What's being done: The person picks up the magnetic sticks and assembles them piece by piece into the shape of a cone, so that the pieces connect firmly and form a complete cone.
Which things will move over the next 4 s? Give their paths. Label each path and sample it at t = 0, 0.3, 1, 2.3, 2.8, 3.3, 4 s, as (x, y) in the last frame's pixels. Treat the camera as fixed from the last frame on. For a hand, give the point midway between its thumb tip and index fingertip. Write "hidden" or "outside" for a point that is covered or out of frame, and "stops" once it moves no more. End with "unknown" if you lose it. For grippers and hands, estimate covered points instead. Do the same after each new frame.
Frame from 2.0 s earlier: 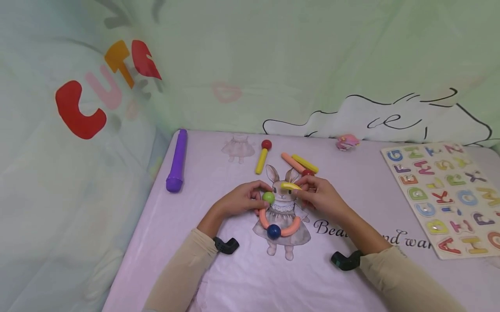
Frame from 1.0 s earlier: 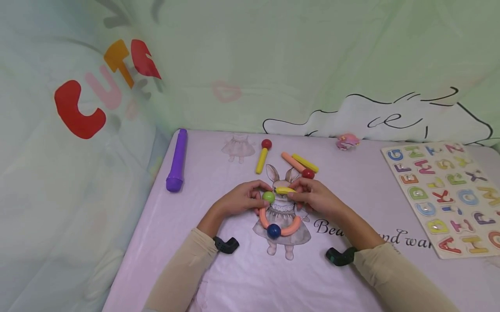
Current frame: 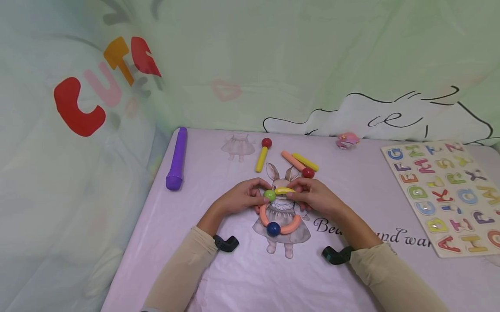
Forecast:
yellow curved magnetic stick: (284, 191) (285, 191) (278, 191) stops
red magnetic ball: (308, 172) (308, 172) (308, 172) (314, 166) (314, 171) (318, 173) (318, 175)
pink straight magnetic stick: (293, 160) (293, 160) (293, 160) (296, 158) (297, 161) (297, 169) (300, 168)
right hand: (298, 191) (298, 192) (295, 192) (321, 166) (320, 171) (321, 175) (321, 178)

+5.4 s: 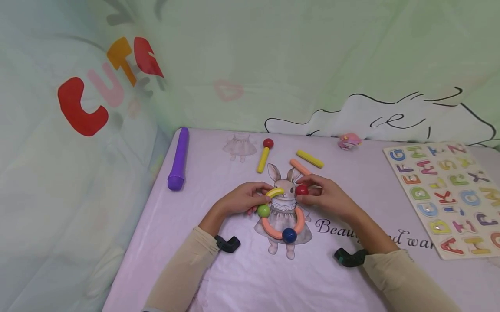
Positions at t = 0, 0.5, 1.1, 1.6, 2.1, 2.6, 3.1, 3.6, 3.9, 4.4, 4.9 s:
red magnetic ball: (302, 191) (293, 193) (292, 193) (290, 192) (290, 191) (290, 192) (290, 192) (290, 192) (290, 192) (289, 192) (285, 187)
right hand: (308, 190) (301, 193) (300, 193) (298, 192) (299, 191) (306, 201) (305, 210) (307, 210) (309, 212) (305, 209) (303, 205)

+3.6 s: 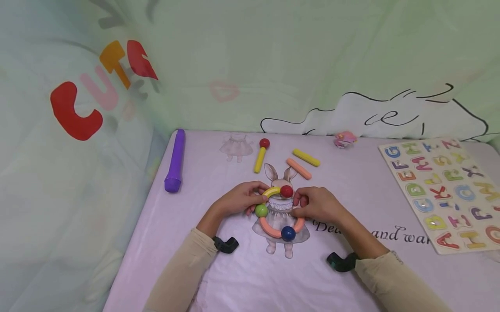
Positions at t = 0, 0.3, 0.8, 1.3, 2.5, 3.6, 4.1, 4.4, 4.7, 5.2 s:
right hand: (304, 209) (306, 211) (302, 208) (299, 204) (299, 192) stops

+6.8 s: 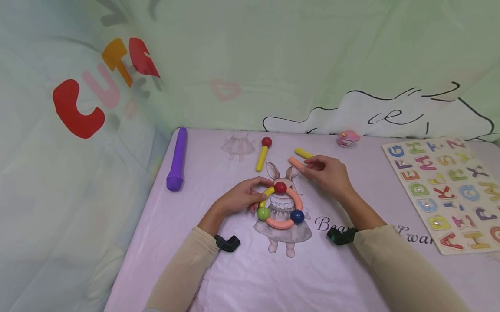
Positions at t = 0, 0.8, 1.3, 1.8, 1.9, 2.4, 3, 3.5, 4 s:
pink straight magnetic stick: (300, 166) (300, 167) (298, 169) (305, 163) (304, 164) (296, 166) (288, 170) stops
right hand: (313, 167) (314, 171) (312, 173) (313, 170) (311, 170) (301, 173) (293, 174) (292, 175) (289, 183)

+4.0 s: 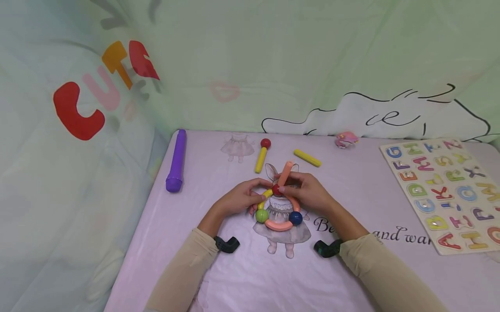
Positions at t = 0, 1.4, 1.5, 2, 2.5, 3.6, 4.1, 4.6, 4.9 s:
pink straight magnetic stick: (285, 173) (281, 178) (281, 178) (282, 181) (286, 176) (289, 178) (289, 180) (285, 183) (285, 183)

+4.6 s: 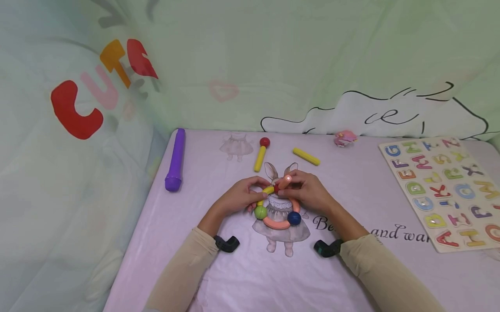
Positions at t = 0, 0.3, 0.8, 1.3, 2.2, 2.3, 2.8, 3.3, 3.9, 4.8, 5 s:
right hand: (289, 191) (289, 190) (296, 187) (302, 197) (301, 196) (302, 196) (301, 195) (302, 195) (303, 186) (325, 162) (325, 164)

